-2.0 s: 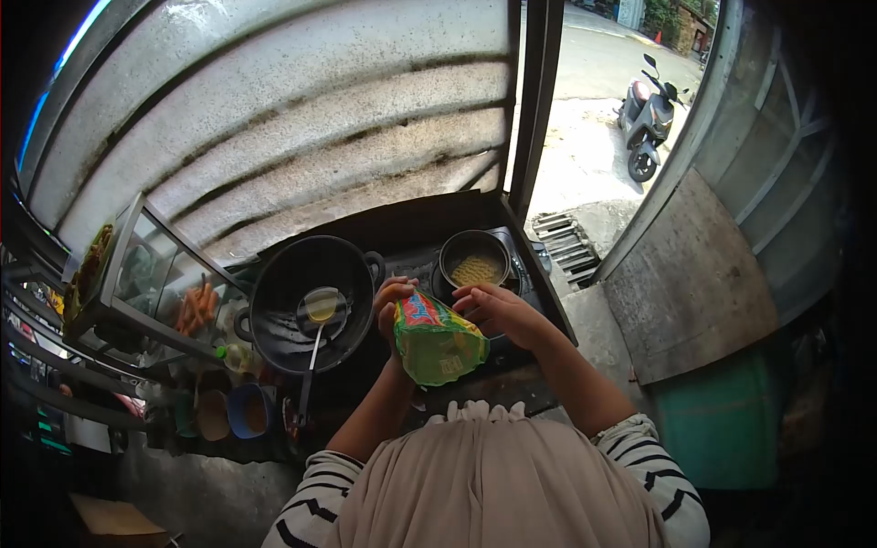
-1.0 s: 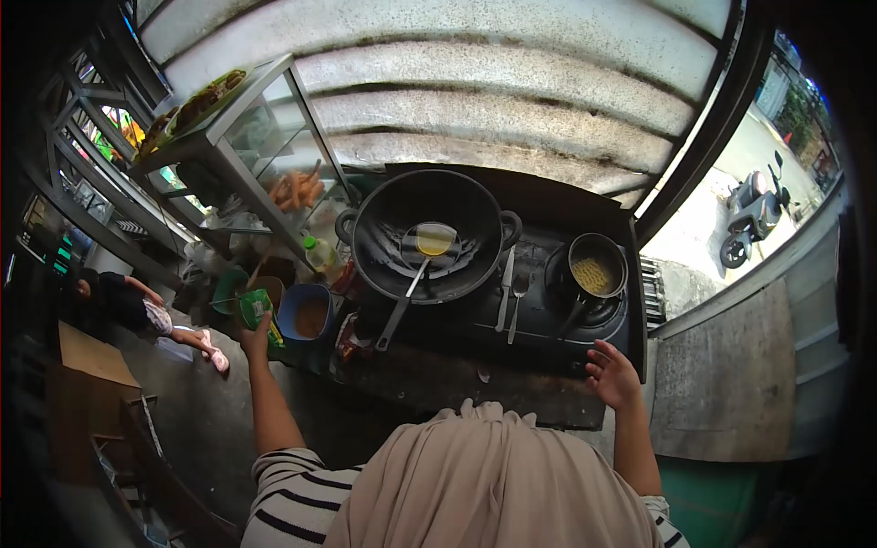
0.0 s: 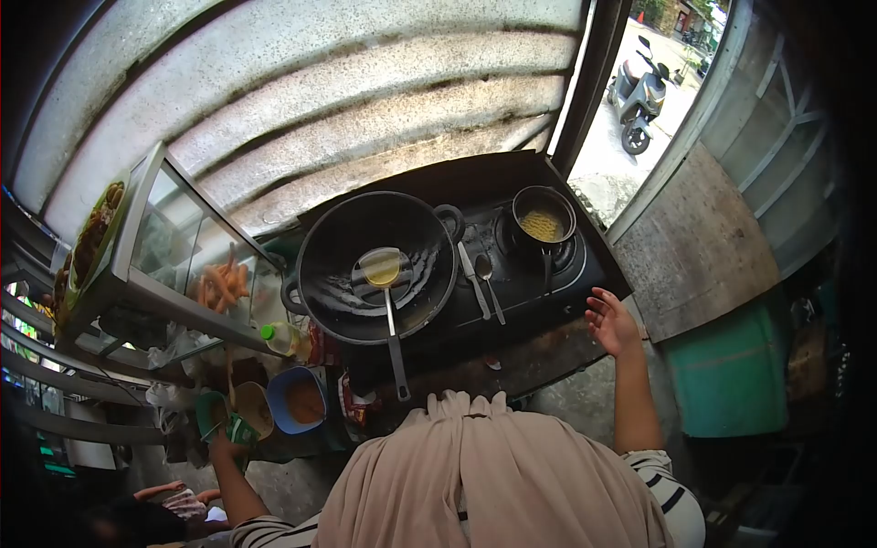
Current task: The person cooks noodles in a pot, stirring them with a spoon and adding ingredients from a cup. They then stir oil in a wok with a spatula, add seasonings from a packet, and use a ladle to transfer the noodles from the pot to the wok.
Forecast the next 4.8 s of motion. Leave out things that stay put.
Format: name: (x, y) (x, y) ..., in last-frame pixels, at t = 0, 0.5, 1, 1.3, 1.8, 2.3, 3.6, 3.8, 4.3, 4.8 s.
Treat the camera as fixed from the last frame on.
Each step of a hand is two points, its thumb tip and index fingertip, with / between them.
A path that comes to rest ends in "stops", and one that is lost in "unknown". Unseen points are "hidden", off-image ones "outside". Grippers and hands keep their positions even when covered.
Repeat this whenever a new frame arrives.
green noodle packet: (240, 432) (226, 427) (214, 417) (214, 432) (310, 422) (333, 411) (490, 376) (491, 377) (485, 386) (484, 391)
metal spoon: (489, 282) (489, 282) (489, 282) (489, 282) (488, 283) (553, 225) (568, 219) (565, 206) (561, 198) (568, 191)
left hand: (248, 452)/(221, 423) (228, 452)/(204, 426) (218, 446)/(198, 419) (224, 450)/(203, 421) (317, 448)/(323, 418) (356, 440)/(331, 376) (488, 399)/(447, 356) (491, 403)/(448, 356) (483, 405)/(449, 362) (480, 409)/(451, 369)
right hand: (607, 294)/(597, 291) (601, 300)/(592, 295) (592, 306)/(583, 303) (548, 323)/(537, 327) (494, 316)/(495, 326) (590, 255)/(591, 254) (582, 195)/(578, 207) (592, 187)/(585, 196) (585, 182)/(577, 187) (585, 188)/(579, 185)

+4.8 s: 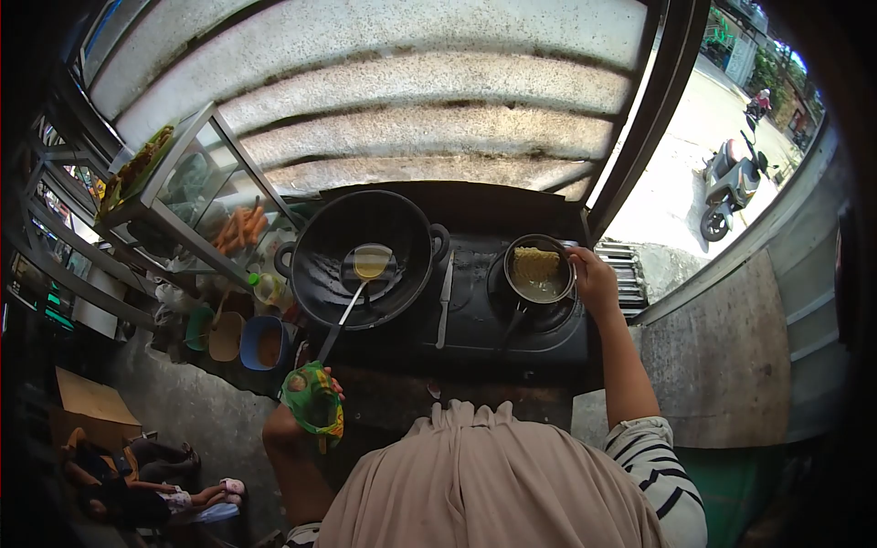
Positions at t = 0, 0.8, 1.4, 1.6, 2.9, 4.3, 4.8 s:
green noodle packet: (311, 399) (346, 397) (376, 402) (372, 401) (376, 391) stops
metal spoon: (563, 253) (552, 271) (545, 279) (554, 278) (470, 404) (471, 414) (522, 392)
small white cup with red pattern: hidden hidden hidden hidden hidden (220, 301) (214, 320)
left hand: (326, 414)/(327, 371) (349, 428)/(353, 383) (376, 416)/(366, 394) (375, 416)/(350, 391) (233, 337)/(238, 331) (229, 304)/(211, 293) (229, 334)/(193, 300)
right hand: (574, 256)/(571, 251) (560, 278)/(560, 277) (563, 285)/(560, 281) (581, 281)/(574, 276) (525, 421)/(504, 415) (525, 438)/(509, 432) (575, 411)/(557, 406)

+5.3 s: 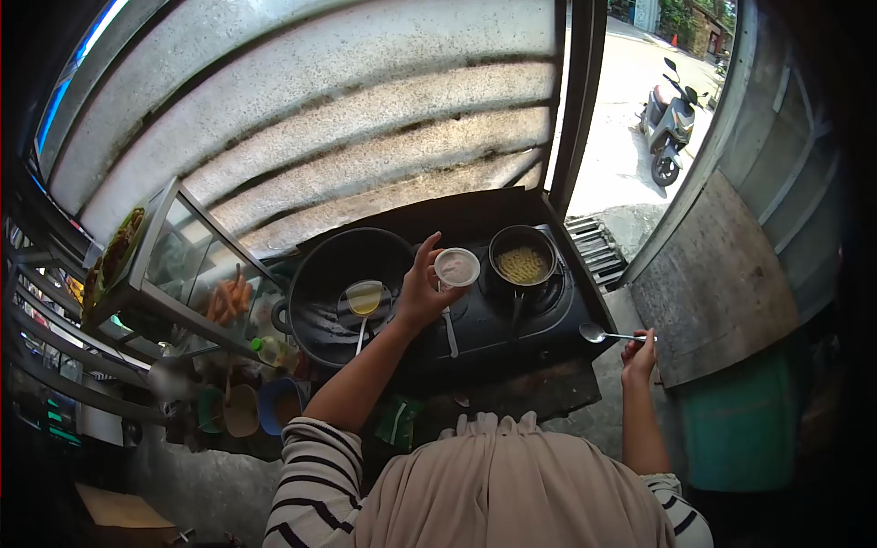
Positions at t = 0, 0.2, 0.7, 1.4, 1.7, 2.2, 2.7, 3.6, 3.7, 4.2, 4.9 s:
metal spoon: (610, 334) (621, 334) (636, 314) (632, 305) (630, 303) (633, 303) (632, 310) (552, 311) (541, 316) (539, 390) (566, 433)
small white cup with red pattern: (456, 269) (487, 254) (500, 243) (500, 228) (501, 228) (502, 229) (518, 233) (224, 396) (222, 403) (232, 357) hidden
left hand: (467, 288)/(438, 236) (492, 270)/(478, 223) (498, 259)/(507, 218) (502, 244)/(506, 202) (505, 244)/(505, 200) (503, 246)/(510, 213) (511, 244)/(533, 217) (217, 404)/(204, 391) (212, 402)/(204, 396) (245, 360)/(222, 353) (257, 348)/(248, 342)
right hand: (653, 329)/(638, 334) (663, 328)/(649, 332) (674, 311)/(661, 314) (669, 301)/(657, 304) (669, 299)/(656, 302) (671, 299)/(659, 303) (672, 308)/(659, 311) (600, 307)/(584, 311) (589, 312)/(572, 315) (582, 404)/(568, 402) (609, 450)/(595, 447)

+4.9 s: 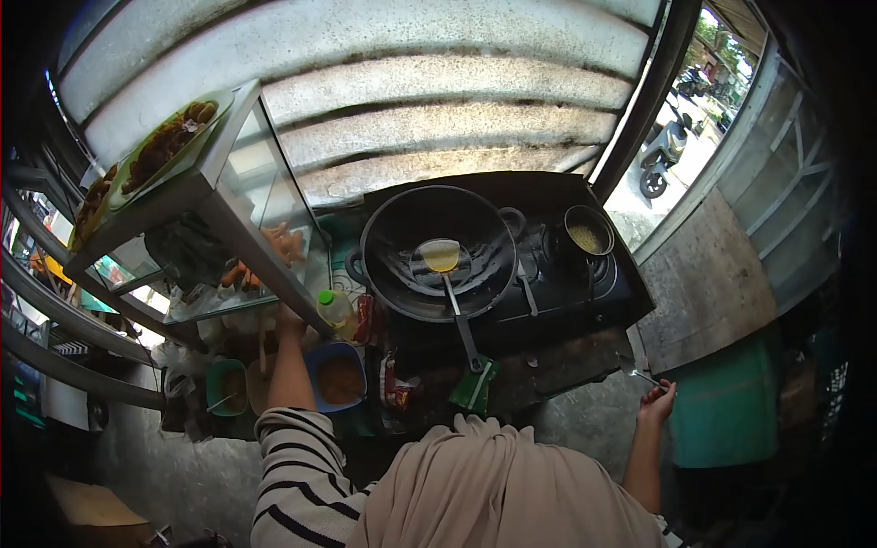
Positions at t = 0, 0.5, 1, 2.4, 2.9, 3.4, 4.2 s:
metal spoon: (640, 374) (640, 367) (651, 360) (641, 316) (643, 311) (645, 317) hidden
left hand: (307, 307)/(292, 300) (312, 309)/(298, 292) (306, 313)/(287, 299) (451, 397)/(434, 387) stops
right hand: (676, 383)/(665, 382) (676, 373)/(665, 374) (685, 365)/(671, 366) (605, 327)/(607, 321) (604, 325)/(608, 321) (602, 323)/(608, 321) (602, 330)/(606, 332)

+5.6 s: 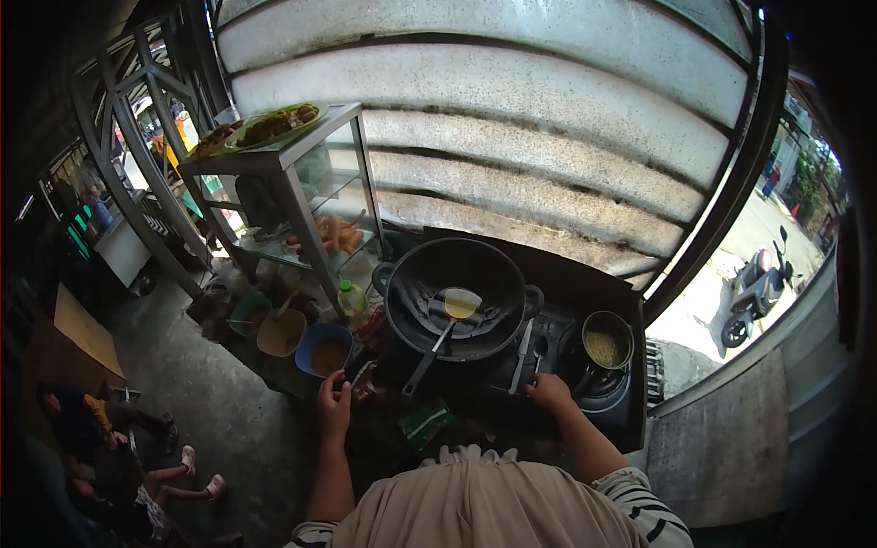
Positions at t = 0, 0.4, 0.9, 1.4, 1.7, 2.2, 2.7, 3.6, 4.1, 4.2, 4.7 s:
left hand: (346, 385)/(342, 372) (317, 347)/(318, 343) (344, 336)/(337, 336) (366, 331)/(364, 319) (344, 334)/(347, 320) (321, 338)/(319, 322) (337, 334)/(337, 319) (361, 372)/(365, 364) (436, 435)/(441, 428) (456, 438)/(461, 432) (536, 401)/(536, 390)
right hand: (527, 389)/(534, 382) (526, 386)/(530, 386) (507, 419)/(508, 412) (506, 458)/(511, 458) (499, 437)/(505, 438) (480, 422)/(490, 405) (493, 444)/(503, 429) (490, 444)/(495, 436) (531, 463)/(534, 457) (543, 461)/(546, 456) (587, 477)/(589, 473)

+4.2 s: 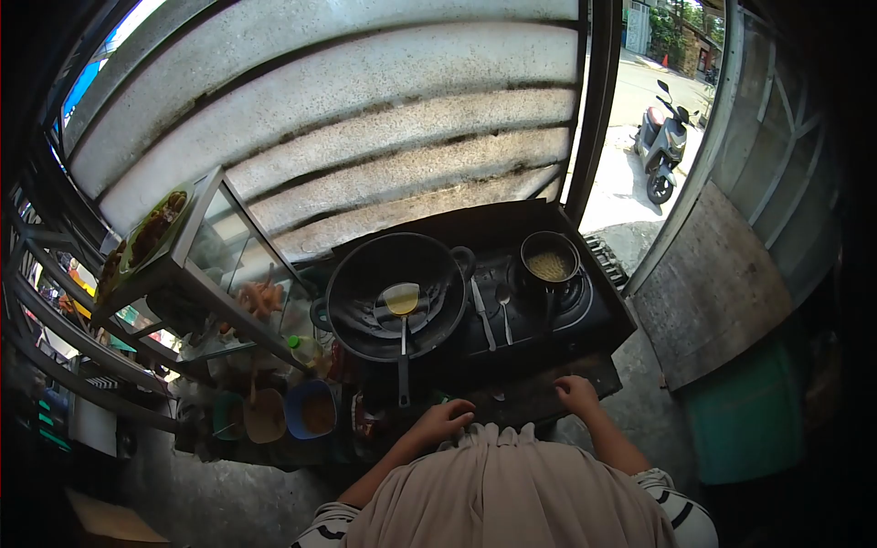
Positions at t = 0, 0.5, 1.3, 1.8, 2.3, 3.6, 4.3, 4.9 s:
left hand: (472, 417)/(472, 409) (519, 344)/(513, 335) (515, 332)/(505, 321) (515, 336)/(502, 319) (520, 344)/(508, 323) (509, 322)/(499, 315) (514, 332)/(500, 329) (535, 330)/(527, 327)
right hand: (558, 389)/(557, 384) (605, 379)/(604, 375) (614, 392)/(613, 389) (612, 384)/(617, 387) (618, 390)/(619, 390) (618, 404)/(616, 400) (603, 389)/(600, 384) (534, 336)/(531, 352)

